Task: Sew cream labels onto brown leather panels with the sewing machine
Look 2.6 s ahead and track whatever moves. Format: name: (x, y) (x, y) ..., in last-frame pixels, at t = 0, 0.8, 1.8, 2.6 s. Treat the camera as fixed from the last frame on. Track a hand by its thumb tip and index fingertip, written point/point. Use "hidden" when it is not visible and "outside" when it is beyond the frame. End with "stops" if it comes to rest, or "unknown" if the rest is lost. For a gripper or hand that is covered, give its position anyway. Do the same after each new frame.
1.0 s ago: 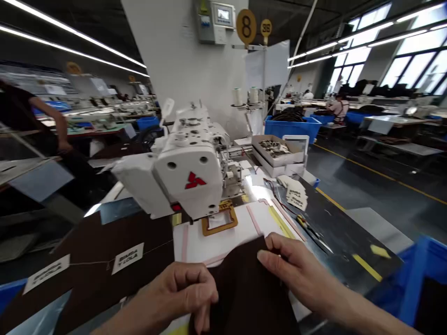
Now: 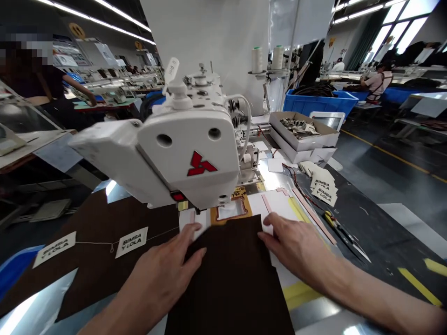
brown leather panel: (230, 279) (244, 267) (243, 255) (243, 253)
left hand: (197, 245)/(197, 231) (203, 270)/(212, 244) (195, 225)/(195, 228) (205, 252)/(209, 229)
right hand: (264, 231)/(266, 232) (265, 245)/(257, 230) (261, 223)/(255, 221) (265, 229)/(258, 216)

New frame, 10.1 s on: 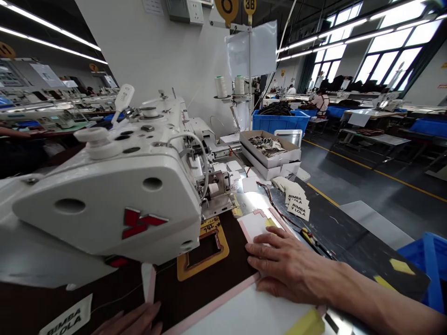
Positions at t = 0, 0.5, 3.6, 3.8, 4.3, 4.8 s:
cream BIMBA Y LOLA label: (298, 208) (298, 208) (298, 208) (298, 208) (302, 203) (220, 248)
right hand: (259, 287)/(247, 262) (262, 282)/(250, 263) (294, 200)/(287, 198) (305, 188)/(300, 193) (305, 207)/(311, 209) (228, 236)/(232, 241)

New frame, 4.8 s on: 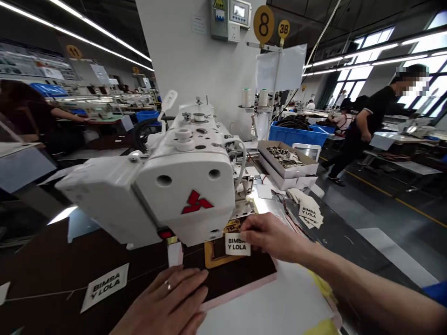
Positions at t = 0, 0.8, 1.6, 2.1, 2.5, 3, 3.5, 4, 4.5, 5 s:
cream BIMBA Y LOLA label: (237, 245) (227, 248) (229, 245) (227, 247) (225, 249) stops
right hand: (246, 235)/(248, 241) (232, 237)/(232, 242) (240, 247)/(239, 252) unknown

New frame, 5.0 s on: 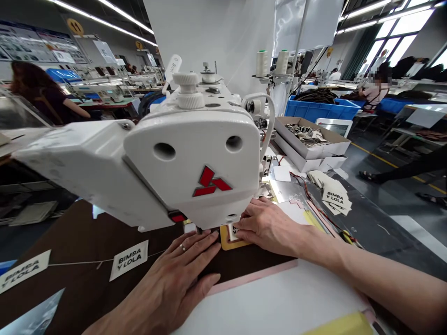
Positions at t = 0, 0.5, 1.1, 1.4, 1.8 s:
brown leather panel: (244, 255) (244, 255) (245, 256) (242, 249) (239, 239)
left hand: (213, 276)/(222, 244) (213, 277)/(222, 246) (206, 267)/(218, 251) (204, 262)/(214, 248) (200, 257)/(207, 244)
right hand: (236, 233)/(238, 232) (237, 232)/(247, 236) (236, 235)/(242, 236) (235, 228)/(243, 232) (236, 218)/(246, 223)

